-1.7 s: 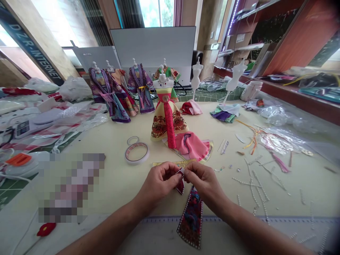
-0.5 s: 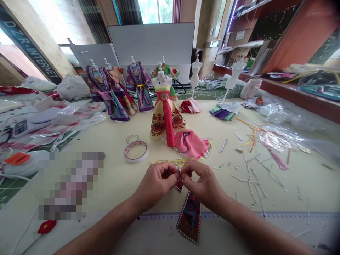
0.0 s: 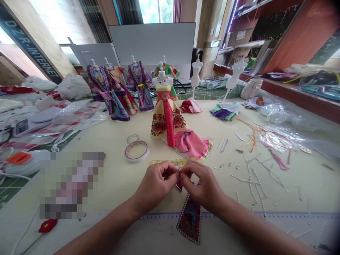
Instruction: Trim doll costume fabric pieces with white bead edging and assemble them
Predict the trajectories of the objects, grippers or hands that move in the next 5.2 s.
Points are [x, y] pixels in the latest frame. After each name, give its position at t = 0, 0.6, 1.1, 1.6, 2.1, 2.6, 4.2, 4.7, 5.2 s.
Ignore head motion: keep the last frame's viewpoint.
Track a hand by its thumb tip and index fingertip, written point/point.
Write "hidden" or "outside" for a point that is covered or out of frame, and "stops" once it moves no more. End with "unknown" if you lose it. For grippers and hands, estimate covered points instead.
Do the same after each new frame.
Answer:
narrow maroon pointed strip with bead edging: [169, 174] [173, 183] [173, 182] [166, 180] [160, 180] [147, 179] hidden hidden hidden
narrow maroon pointed strip with bead edging: [180, 184] [180, 184] [180, 184] [180, 184] [180, 184] [180, 184] [175, 184] [181, 180] [170, 168]
left hand: [179, 175]/[179, 178] [183, 175]/[179, 179] [182, 172]/[179, 177] [176, 172]/[175, 170] [162, 183]/[163, 182] [147, 178]/[144, 178] [179, 167]/[178, 161] [180, 168]/[177, 170] [183, 170]/[183, 168]
right hand: [185, 176]/[183, 181] [185, 175]/[186, 180] [184, 172]/[186, 176] [191, 166]/[191, 170] [193, 162]/[194, 166] [196, 158]/[197, 163] unknown

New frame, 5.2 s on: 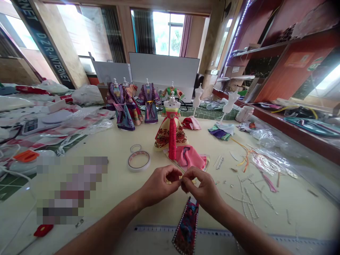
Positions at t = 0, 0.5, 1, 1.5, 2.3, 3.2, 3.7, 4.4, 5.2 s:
narrow maroon pointed strip with bead edging: [174, 177] [175, 182] [178, 186] [179, 187] [180, 187] [182, 188] [183, 188] [182, 186] [185, 182]
left hand: [183, 182]/[183, 180] [182, 183]/[181, 187] [179, 185]/[179, 190] [180, 186]/[180, 191] [181, 186]/[183, 191] [182, 186]/[182, 190] [180, 185]/[182, 191] [180, 183]/[182, 189] [187, 181]/[186, 183]
right hand: [185, 177]/[185, 185] [185, 182]/[184, 188] [186, 184]/[188, 190] [187, 185]/[188, 192] [187, 184]/[188, 190] [187, 186]/[187, 191] [189, 188]/[184, 191] [187, 183]/[185, 189] [188, 177]/[187, 184]

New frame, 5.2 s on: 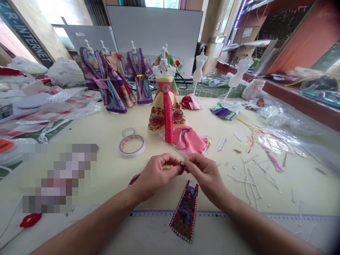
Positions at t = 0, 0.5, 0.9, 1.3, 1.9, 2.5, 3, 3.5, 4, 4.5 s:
narrow maroon pointed strip with bead edging: [182, 168] [180, 166] [179, 168] [176, 171] [176, 170] [175, 171] [175, 172] [175, 178] [176, 176] [175, 174]
left hand: [184, 167]/[183, 169] [183, 166]/[181, 168] [181, 168]/[180, 174] [179, 171]/[177, 177] [181, 171]/[178, 176] [181, 173]/[178, 179] [179, 171]/[176, 177] [183, 169]/[179, 175] [182, 169]/[179, 174] [183, 165]/[178, 173]
right hand: [185, 162]/[185, 169] [186, 166]/[183, 165] [185, 167]/[180, 169] [183, 170]/[179, 174] [185, 170]/[183, 177] [185, 172]/[183, 178] [185, 170]/[181, 177] [187, 170]/[186, 175] [187, 170]/[187, 175] [193, 162]/[193, 168]

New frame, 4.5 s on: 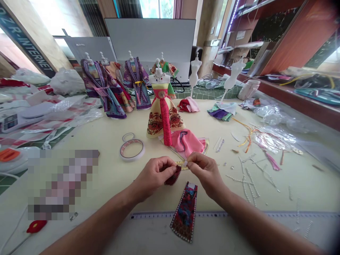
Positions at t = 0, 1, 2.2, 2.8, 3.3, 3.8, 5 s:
narrow maroon pointed strip with bead edging: [173, 176] [163, 191] [163, 199] hidden hidden [184, 183] [170, 183]
left hand: [181, 167]/[176, 175] [168, 180]/[174, 174] [174, 180]/[173, 179] [180, 184]/[178, 181] [180, 184]/[178, 181] [187, 186]/[188, 179] [166, 174]/[178, 156]
right hand: [190, 164]/[190, 170] [191, 161]/[191, 165] outside outside outside [219, 232]/[207, 223] [176, 196]/[172, 194]

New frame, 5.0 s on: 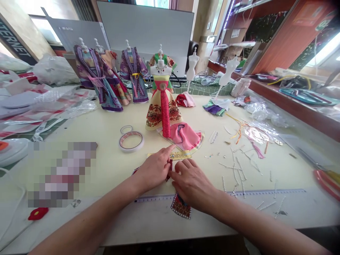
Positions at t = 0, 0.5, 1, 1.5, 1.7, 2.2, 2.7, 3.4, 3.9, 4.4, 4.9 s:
narrow maroon pointed strip with bead edging: [169, 170] [168, 170] [168, 171] [168, 161] stops
wide patterned fabric panel with bead edging: [181, 203] [181, 203] [181, 203] [183, 196] [183, 197] [182, 182] [184, 170] [181, 169] stops
left hand: [166, 162]/[177, 146] [164, 158]/[174, 142] [165, 168]/[170, 162] [185, 182]/[182, 178] [182, 182]/[180, 178] [186, 166]/[182, 168] [186, 164]/[180, 166] [180, 164]/[177, 171] [181, 164]/[181, 169] stops
right hand: [175, 181]/[172, 179] [175, 183]/[172, 184] [183, 178]/[177, 178] [197, 175]/[196, 178] [197, 176]/[196, 180] [194, 165]/[193, 170] [194, 162]/[185, 152] [185, 164]/[187, 168] [188, 164]/[189, 168] [186, 163]/[186, 167] [187, 165]/[185, 169]

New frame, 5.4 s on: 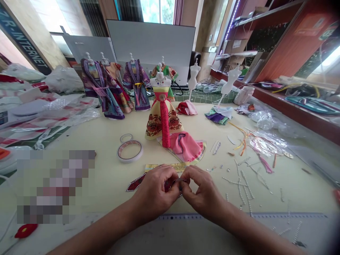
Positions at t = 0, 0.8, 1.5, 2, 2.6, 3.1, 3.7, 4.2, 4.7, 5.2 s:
wide patterned fabric panel with bead edging: [177, 188] [180, 190] [179, 189] [180, 177] [178, 187] [178, 188] [178, 192] stops
left hand: [177, 182]/[174, 189] [177, 181]/[179, 191] [179, 180]/[179, 188] [184, 175]/[184, 177] [180, 178]/[181, 191] [177, 181]/[177, 194] [180, 184]/[180, 194] [182, 182]/[179, 189] [178, 184]/[177, 195] [183, 185]/[179, 193]
right hand: [185, 182]/[185, 190] [187, 180]/[187, 186] [187, 181]/[184, 187] [190, 169]/[189, 169] [186, 177]/[181, 179] [184, 178]/[182, 185] [187, 180]/[187, 189] [186, 179]/[186, 186] [185, 181]/[186, 190] [186, 183]/[187, 189]

